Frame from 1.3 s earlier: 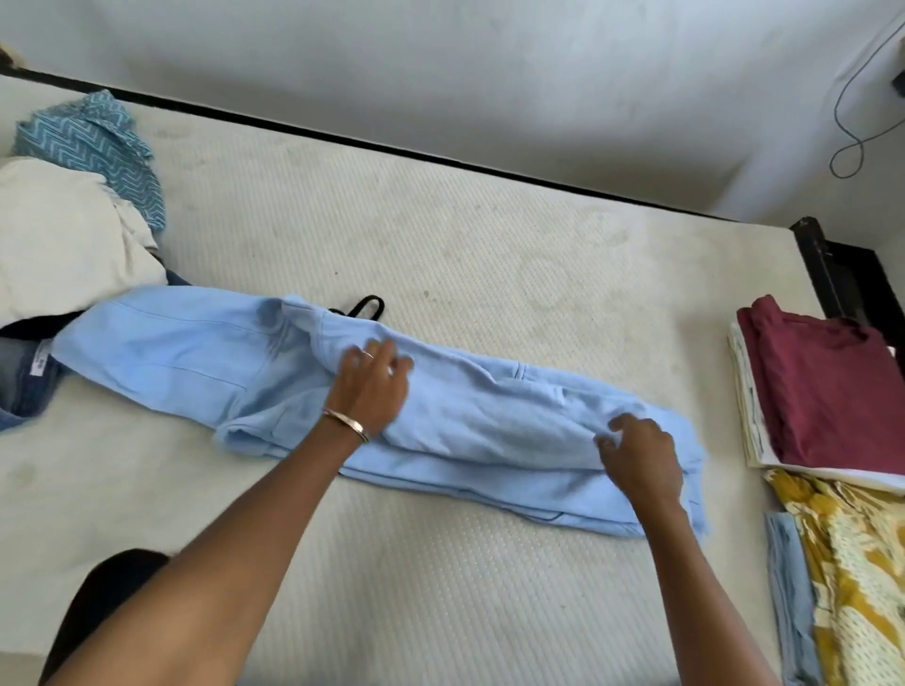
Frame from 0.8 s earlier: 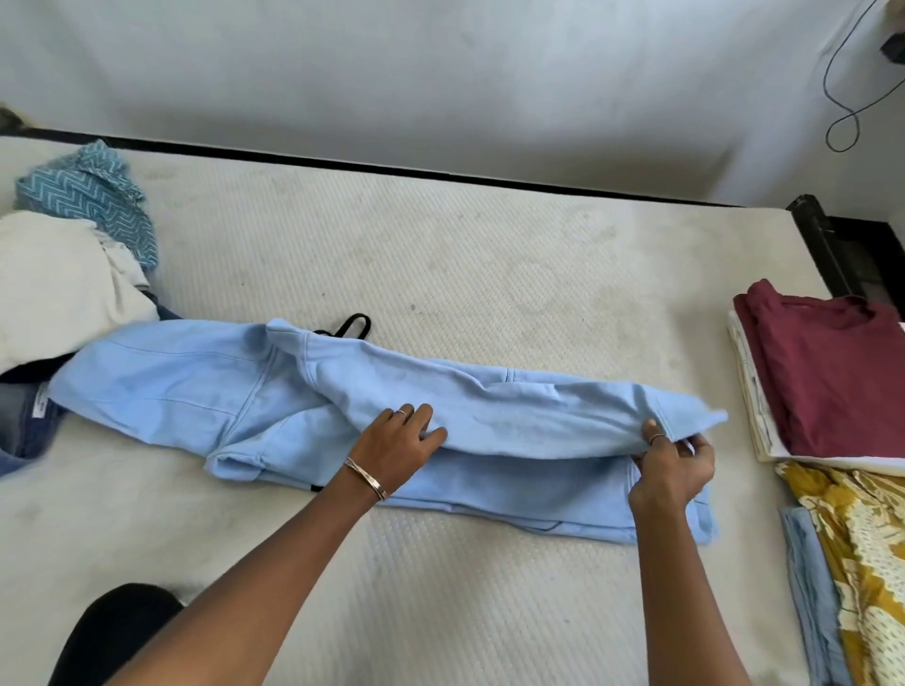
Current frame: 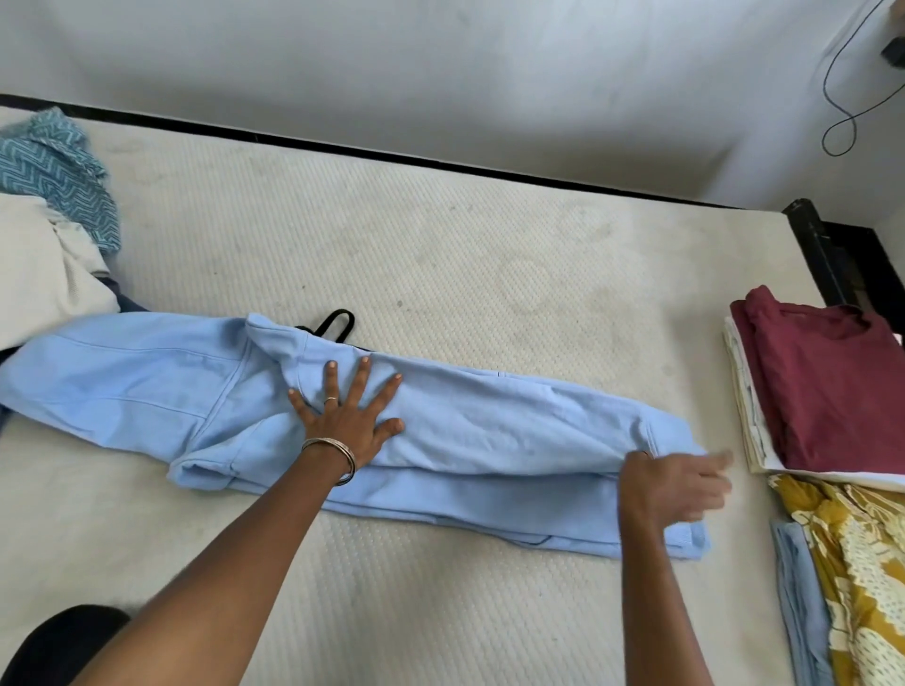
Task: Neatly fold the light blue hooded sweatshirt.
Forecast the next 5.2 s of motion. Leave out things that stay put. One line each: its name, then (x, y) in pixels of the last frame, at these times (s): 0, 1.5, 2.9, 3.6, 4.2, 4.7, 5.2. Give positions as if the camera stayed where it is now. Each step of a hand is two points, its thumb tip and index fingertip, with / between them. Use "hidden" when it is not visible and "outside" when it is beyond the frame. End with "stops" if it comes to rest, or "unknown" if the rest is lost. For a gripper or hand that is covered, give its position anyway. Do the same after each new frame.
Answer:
light blue hooded sweatshirt: (431, 436) (408, 440) (480, 474) (472, 462) (483, 459) (458, 452) (479, 422)
left hand: (403, 416)/(393, 369) (112, 393)/(116, 384) (344, 442)/(333, 417) (372, 439)/(366, 427) (337, 411)/(348, 397) (224, 432)/(246, 464) (237, 480)/(239, 460)
right hand: (648, 464)/(702, 464) (257, 411)/(288, 352) (439, 421)/(441, 370) (454, 421)/(410, 416) (391, 433)/(399, 410) (262, 334)/(311, 336) (321, 321)/(348, 303)

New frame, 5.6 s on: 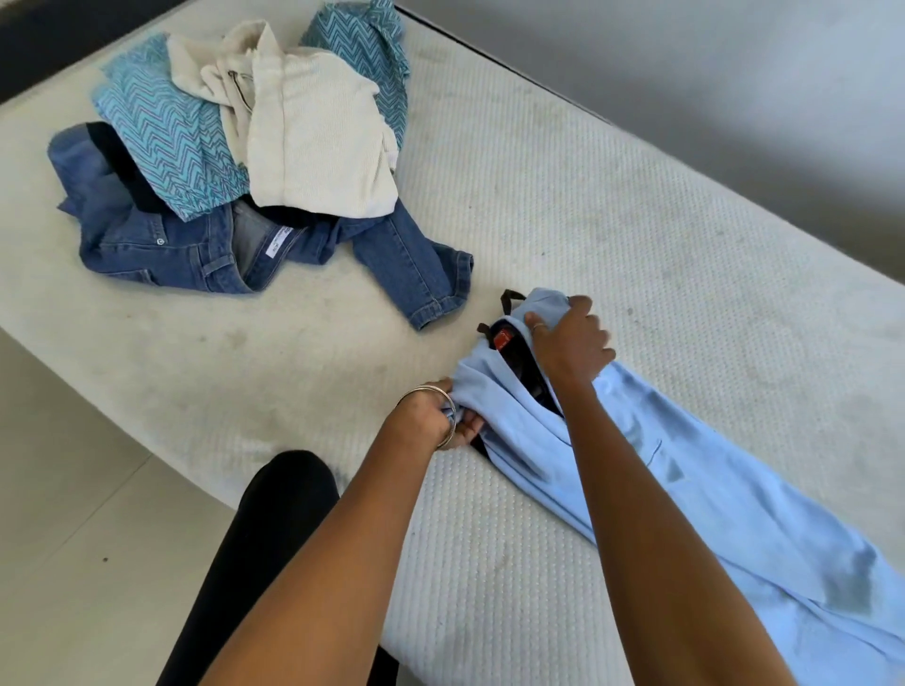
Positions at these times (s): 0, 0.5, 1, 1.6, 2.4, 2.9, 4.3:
light blue hooded sweatshirt: (686, 495) (687, 498) (683, 508) (689, 506) (687, 514) (707, 535) (666, 506)
left hand: (468, 385)/(477, 402) (461, 399)/(410, 367) (532, 427)/(548, 381) (510, 342)/(509, 344) (487, 244)/(489, 247) (613, 338)/(625, 337) (535, 358)/(514, 356)
right hand: (537, 313)/(575, 306) (579, 306)/(588, 301) (566, 414)/(588, 381) (565, 416)/(577, 379) (567, 418)/(576, 377) (629, 395)/(624, 372) (660, 505)/(641, 459)

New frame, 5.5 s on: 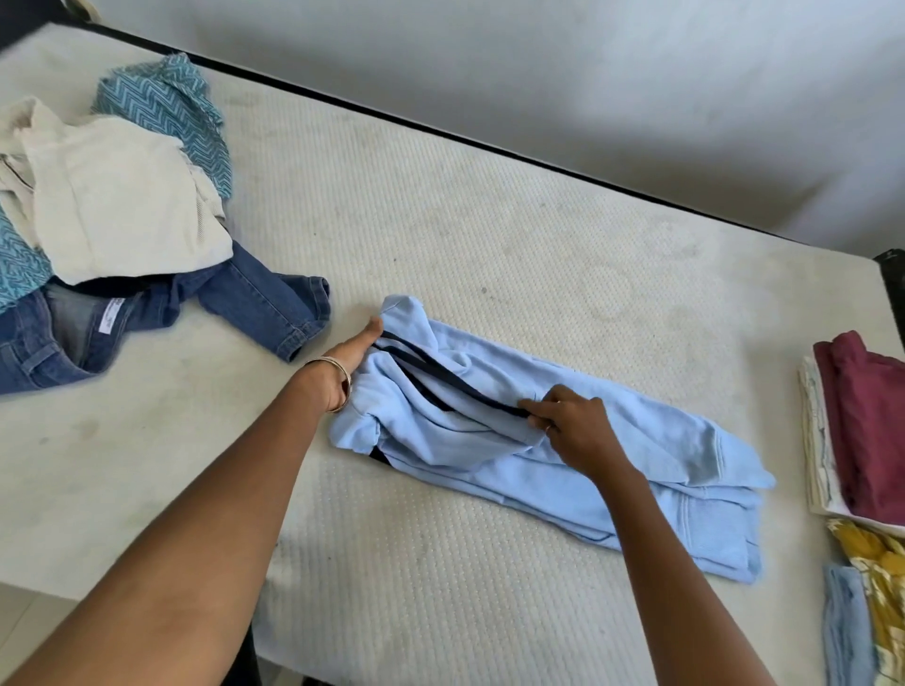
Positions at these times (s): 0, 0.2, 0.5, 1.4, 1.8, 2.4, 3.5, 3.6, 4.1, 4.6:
light blue hooded sweatshirt: (552, 446) (549, 449) (564, 461) (718, 484) (695, 485) (713, 517) (572, 534) (574, 528) (571, 520) (578, 570)
left hand: (391, 319)/(394, 362) (401, 343)/(383, 365) (400, 348)/(388, 360) (590, 410)/(584, 391) (607, 467)/(553, 427) (602, 474)/(586, 495) (499, 404)/(477, 387) (504, 396)/(489, 380) (489, 373)/(472, 377) (467, 553)/(464, 581)
right hand: (544, 419)/(519, 399) (571, 424)/(564, 406) (506, 405)/(497, 405) (744, 493)/(754, 456) (740, 537)/(768, 502) (705, 503)/(691, 512) (612, 421)/(614, 423) (626, 419)/(621, 438) (641, 418)/(634, 429) (640, 586)/(629, 595)

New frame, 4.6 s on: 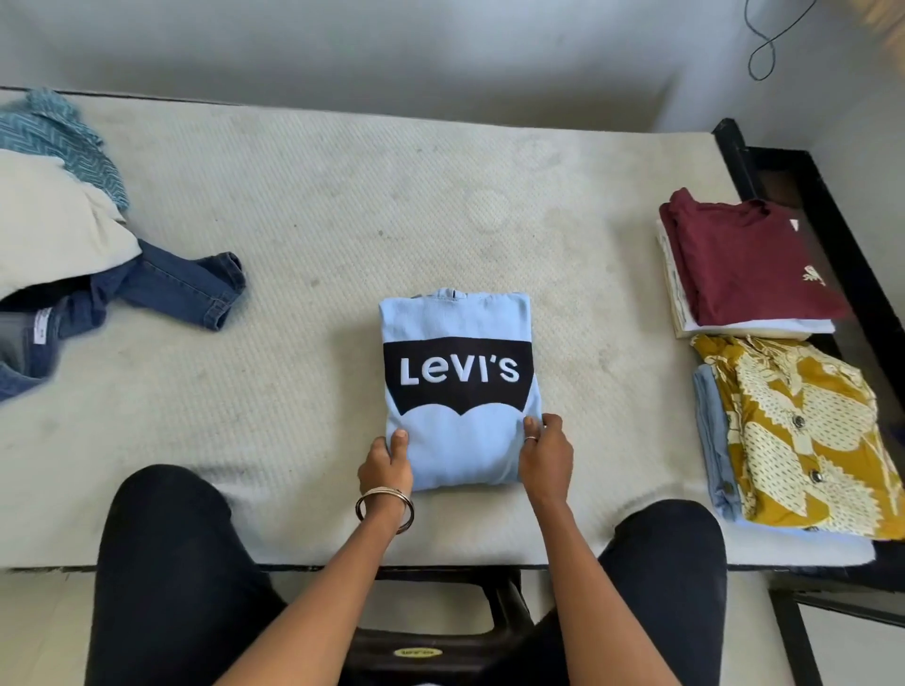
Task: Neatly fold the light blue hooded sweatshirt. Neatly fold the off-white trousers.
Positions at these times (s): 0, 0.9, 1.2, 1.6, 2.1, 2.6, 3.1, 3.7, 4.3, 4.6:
light blue hooded sweatshirt: (458, 392) (451, 414) (463, 434) (564, 345) (585, 265) (598, 264) (581, 244) stops
off-white trousers: (54, 223) (54, 223) (54, 223) (54, 223) (54, 223) (54, 223) (54, 223) (54, 223) (23, 214) (22, 212)
left hand: (397, 429)/(401, 452) (407, 379)/(408, 388) (432, 405)/(442, 406) (566, 324)/(556, 300) (589, 288)/(553, 254) (555, 296)/(546, 288) (421, 340)/(433, 343) outside outside (19, 86)/outside
right hand: (538, 416)/(536, 429) (490, 373)/(493, 398) (506, 402)/(510, 393) (625, 316)/(628, 289) (637, 268)/(659, 267) (616, 288)/(621, 268) (525, 307)/(510, 290) (158, 295)/(162, 262) (140, 293)/(159, 243) outside

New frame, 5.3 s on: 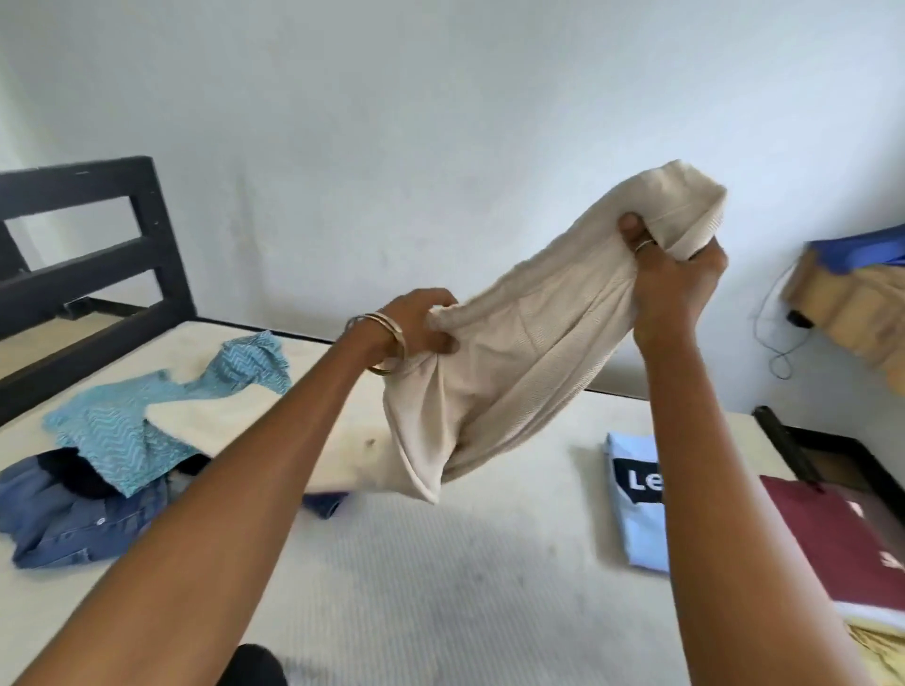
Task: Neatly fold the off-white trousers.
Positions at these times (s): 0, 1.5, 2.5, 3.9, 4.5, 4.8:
off-white trousers: (467, 389) (495, 532) (491, 536) (503, 486) (518, 332) (489, 370)
left hand: (455, 347)/(459, 320) (418, 419)/(405, 394) (407, 464)/(490, 463) (584, 282)/(572, 276) (692, 8)/outside (657, 91)/(640, 70)
right hand: (627, 214)/(648, 226) (649, 451)/(661, 424) (645, 401)/(655, 386) (579, 364)/(608, 310) (644, 312)/(628, 290) (525, 328)/(552, 340)

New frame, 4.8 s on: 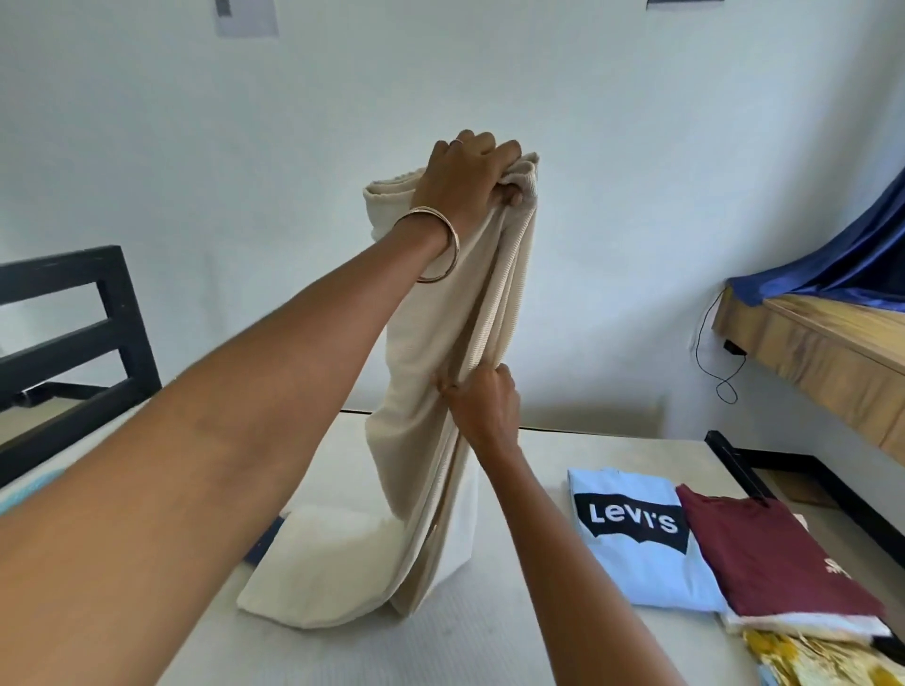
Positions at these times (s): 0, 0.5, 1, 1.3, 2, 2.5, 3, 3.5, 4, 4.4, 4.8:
off-white trousers: (431, 417) (535, 399) (519, 502) (493, 485) (452, 637) (418, 631) (389, 635) (427, 627) (425, 634) (459, 639) (471, 635)
left hand: (515, 184)/(503, 169) (388, 166)/(377, 164) (344, 367)/(334, 360) (298, 408)/(304, 392) (216, 614)/(203, 643) (145, 660)/(113, 670) outside/(422, 659) outside/(504, 666) outside outside outside
right hand: (446, 374)/(473, 383) (639, 381)/(641, 368) (602, 464)/(605, 459) (565, 476)/(548, 463) outside outside/(365, 652) outside (662, 648)/(694, 628) outside outside outside

